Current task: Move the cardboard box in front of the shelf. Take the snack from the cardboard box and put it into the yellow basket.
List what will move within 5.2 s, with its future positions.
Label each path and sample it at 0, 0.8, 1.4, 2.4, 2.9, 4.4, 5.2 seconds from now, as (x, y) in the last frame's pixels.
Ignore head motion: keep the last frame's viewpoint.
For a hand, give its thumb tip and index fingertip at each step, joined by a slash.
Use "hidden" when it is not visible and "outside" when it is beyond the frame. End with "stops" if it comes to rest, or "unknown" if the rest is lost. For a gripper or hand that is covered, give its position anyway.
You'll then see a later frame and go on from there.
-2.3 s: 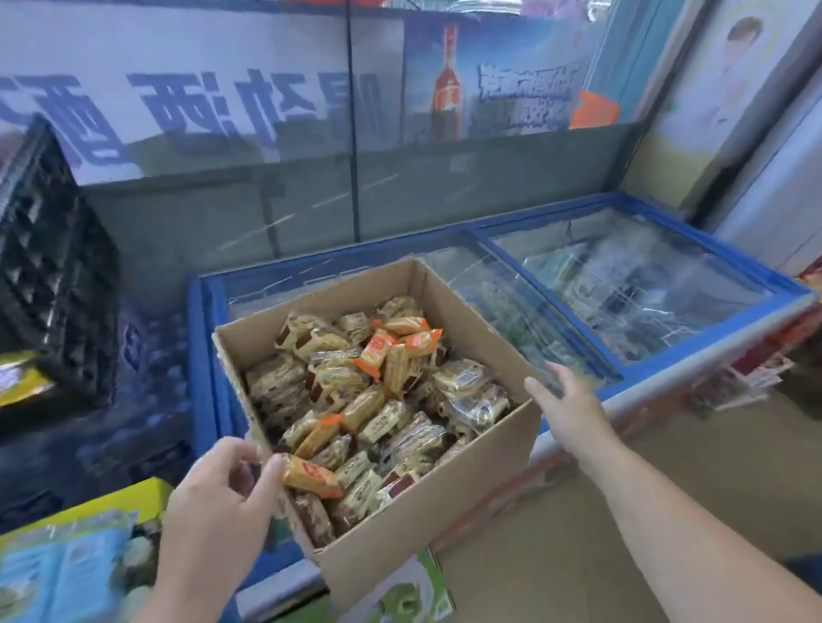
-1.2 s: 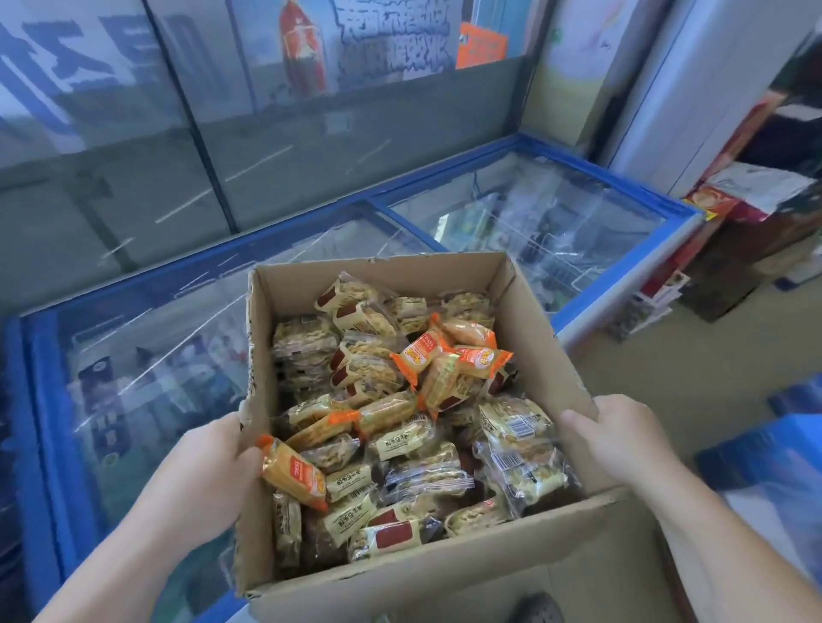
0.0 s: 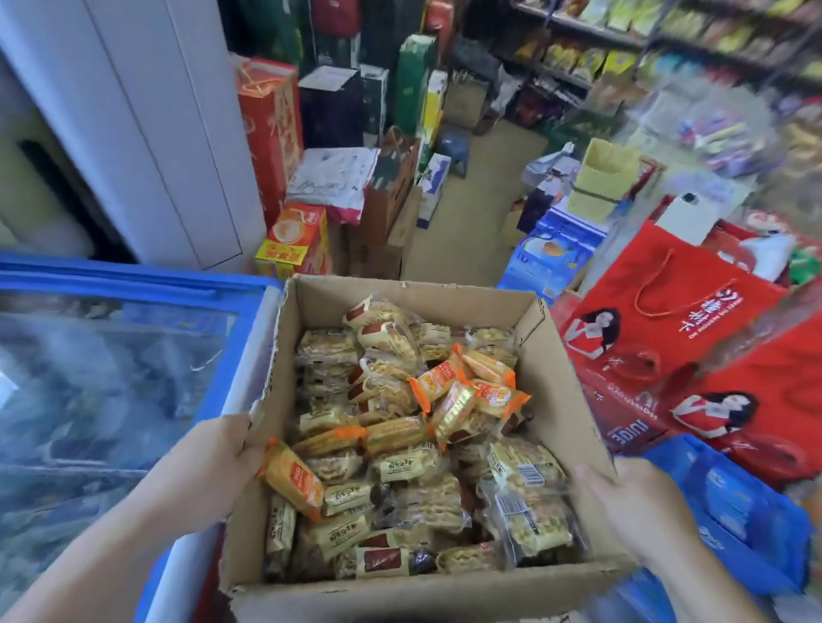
open cardboard box of snacks: (417, 443) (456, 201) (483, 129) (564, 95) (601, 113) (629, 126) (624, 139)
bunch of orange snack packets: (467, 389) (467, 389) (467, 389) (467, 389) (467, 389) (467, 389) (635, 135)
small bunch of orange snack packets: (308, 462) (308, 462) (308, 462) (308, 462) (308, 462) (308, 462) (625, 134)
left hand: (254, 452)/(231, 468) (376, 183)/(375, 179) (432, 108)/(427, 108) (533, 75)/(530, 72) (590, 94)/(586, 91) (638, 112)/(651, 109) (621, 129)/(636, 134)
right hand: (580, 467)/(610, 500) (538, 225)/(546, 238) (542, 155)/(545, 162) (603, 116)/(604, 123) (613, 132)/(608, 128) (609, 132)/(613, 131) (624, 131)/(650, 139)

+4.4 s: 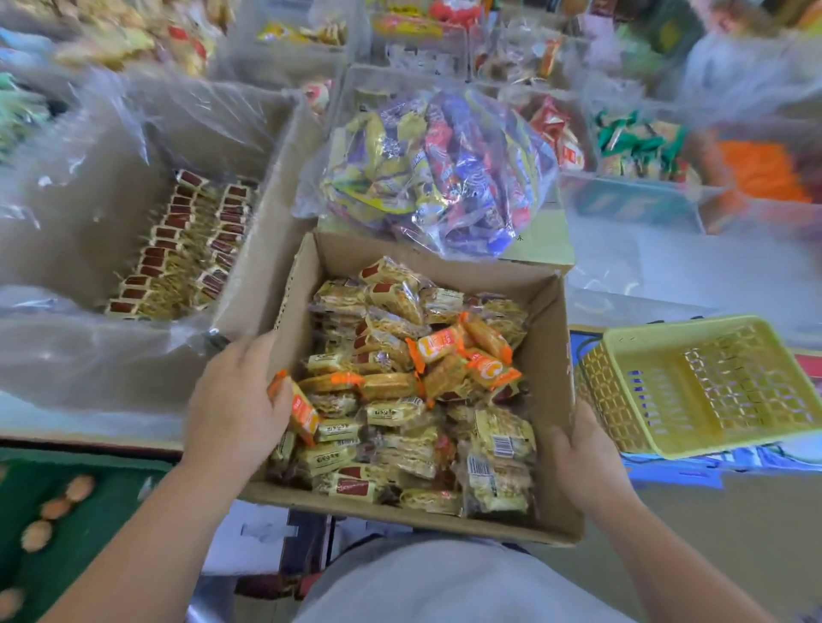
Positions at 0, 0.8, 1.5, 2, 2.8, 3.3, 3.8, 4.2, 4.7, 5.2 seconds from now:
bunch of orange snack packets: (462, 357) (436, 363) (478, 357) (523, 375) (482, 369) (754, 355) (685, 390) (675, 403) stops
small bunch of orange snack packets: (312, 396) (344, 397) (379, 385) (406, 406) (398, 388) (572, 388) (710, 379) (667, 395) (639, 399) (639, 399)
left hand: (286, 383)/(270, 345) (323, 416)/(354, 367) (391, 407)/(385, 367) (401, 437)/(417, 397) (409, 427)/(407, 369) (601, 411)/(567, 358) (729, 411)/(721, 369) (666, 419)/(643, 375) (675, 384)/(642, 366) (458, 502)/(431, 405)
right hand: (554, 427)/(555, 418) (429, 396)/(434, 321) (466, 389)/(484, 324) (498, 410)/(523, 368) (468, 418)/(484, 373) (737, 393)/(714, 356) (694, 401)/(681, 345) (755, 404)/(735, 364) (701, 399)/(681, 366) (507, 488)/(476, 422)

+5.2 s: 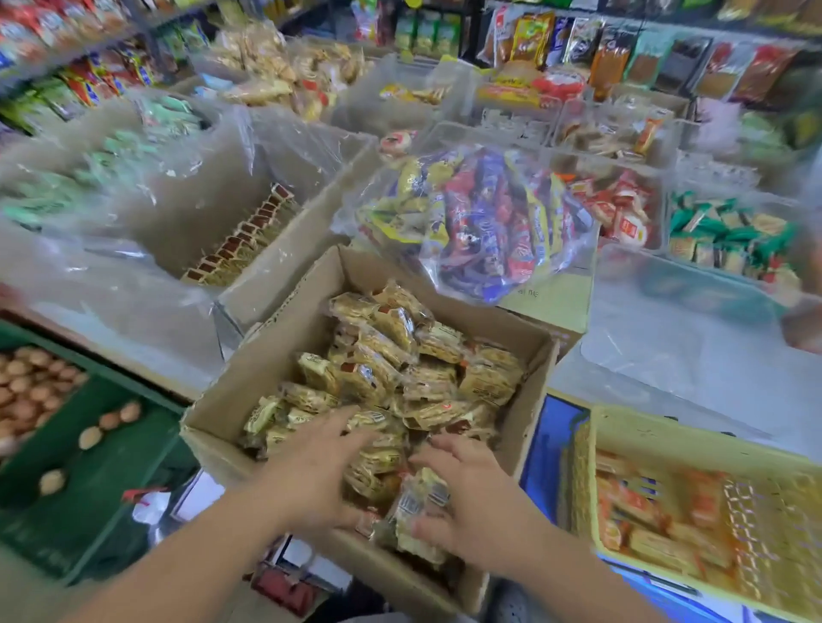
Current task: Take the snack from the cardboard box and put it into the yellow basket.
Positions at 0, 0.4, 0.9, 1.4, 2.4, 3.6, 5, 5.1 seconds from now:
handful of orange snack packets: hidden hidden hidden (331, 454) (364, 469) (342, 480) (437, 421) (436, 423)
cream cracker packet: hidden hidden (375, 432) (316, 384) (295, 334) stops
cream cracker packet: hidden hidden hidden hidden hidden (236, 385) (321, 402) (321, 402)
left hand: (369, 523)/(382, 423) (358, 486)/(398, 438) (352, 462)/(391, 438) (315, 399)/(322, 367) (322, 494)/(353, 454) (254, 420)/(266, 394) (291, 467)/(284, 428) (302, 471)/(291, 422)
right hand: (404, 520)/(407, 450) (428, 536)/(393, 473) (408, 500)/(409, 454) (414, 460)/(416, 432) (361, 474)/(385, 478) (318, 490)/(357, 480) (410, 446)/(452, 403) (409, 448)/(453, 404)

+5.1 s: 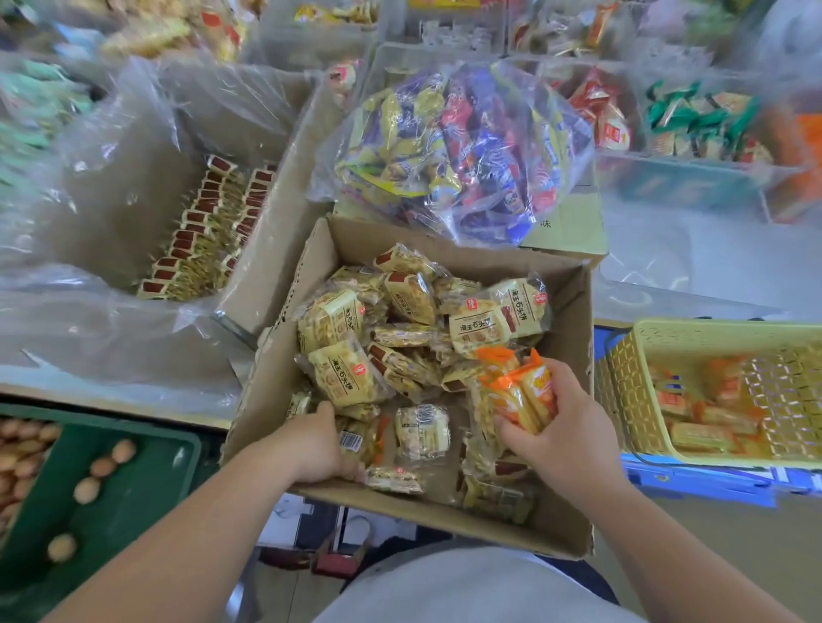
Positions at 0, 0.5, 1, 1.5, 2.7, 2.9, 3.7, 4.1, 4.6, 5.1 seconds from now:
handful of orange snack packets: (518, 388) (512, 392) (508, 393) (508, 396) (501, 396) (503, 396) (511, 391) (642, 362) (716, 395) (762, 394)
bunch of long orange snack packets: hidden (360, 470) (360, 470) hidden (398, 441) (400, 457) (379, 456) (438, 397) (687, 404) (726, 390)
left hand: (365, 468)/(329, 420) (378, 433)/(392, 408) (357, 477)/(383, 423) (368, 481)/(378, 428) (392, 469)/(402, 438) (392, 488)/(416, 446) (371, 486)/(391, 456) (460, 440)/(457, 394) (745, 434)/(689, 375) (757, 426)/(715, 355)
right hand: (495, 420)/(523, 362) (492, 421)/(523, 360) (489, 424)/(518, 366) (485, 425)/(520, 364) (482, 429)/(512, 369) (484, 425)/(515, 367) (492, 419)/(521, 364) (644, 387)/(645, 351) (733, 419)/(728, 379) (792, 406)/(768, 378)

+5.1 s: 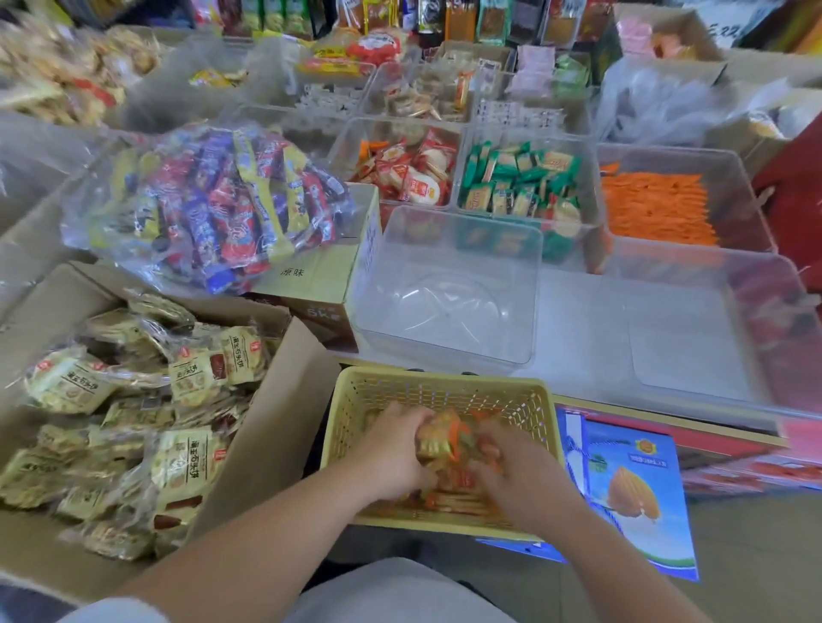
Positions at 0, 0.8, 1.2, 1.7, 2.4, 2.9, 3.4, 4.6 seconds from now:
handful of orange snack packets: (482, 450) (451, 470) stops
bunch of long orange snack packets: (439, 443) (417, 442) stops
cream cracker packet: (197, 375) (197, 375) (197, 375) (197, 375) (197, 375) (166, 383) (149, 466) hidden
cream cracker packet: (186, 462) (186, 462) (228, 467) (221, 466) (197, 469) hidden hidden hidden
left hand: (440, 483)/(435, 407) (69, 423)/(39, 409) (87, 431)/(63, 412) (93, 451)/(111, 424) (43, 449)/(41, 437) (127, 410)/(153, 353) (74, 500)/(153, 423) (194, 424)/(235, 369)
right hand: (472, 464)/(467, 433) (161, 436)/(179, 409) (161, 409)/(236, 398) (147, 412)/(249, 401) (126, 427)/(212, 400) (7, 497)/(63, 461) (187, 366)/(227, 339) (108, 445)/(186, 443)

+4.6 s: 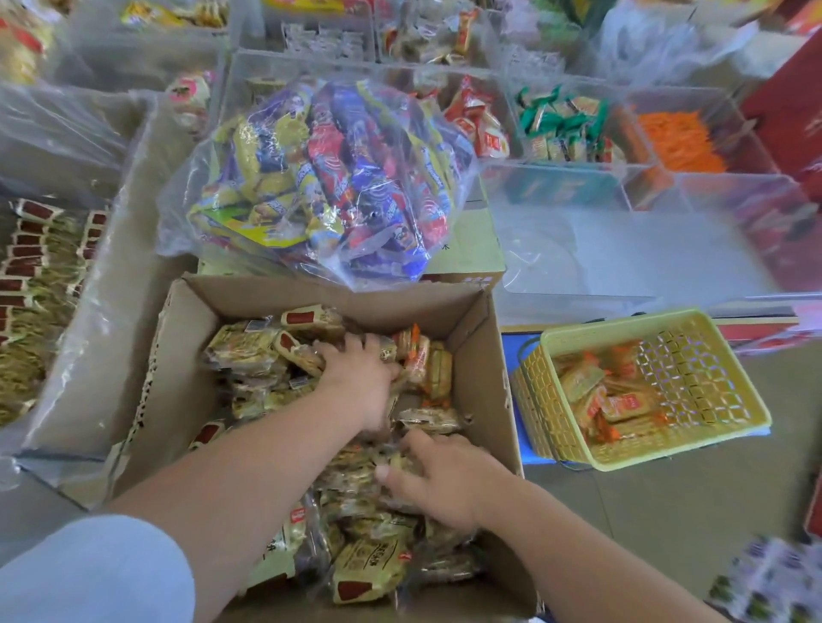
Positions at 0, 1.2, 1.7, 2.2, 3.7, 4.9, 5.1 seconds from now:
stack of orange snack packets: (424, 364) (424, 364) (397, 345) (378, 343) (397, 397) (468, 342) (464, 344)
left hand: (387, 429)/(392, 362) (369, 386)/(359, 352) (390, 428)/(376, 395) (367, 451)/(356, 374) (347, 459)/(348, 388) (332, 412)/(342, 341) (319, 410)/(344, 349)
right hand: (377, 470)/(404, 448) (393, 410)/(404, 429) (385, 355)/(415, 336) (358, 325)/(378, 331) (376, 413)/(384, 379) (461, 334)/(459, 310) (461, 337)/(459, 311)

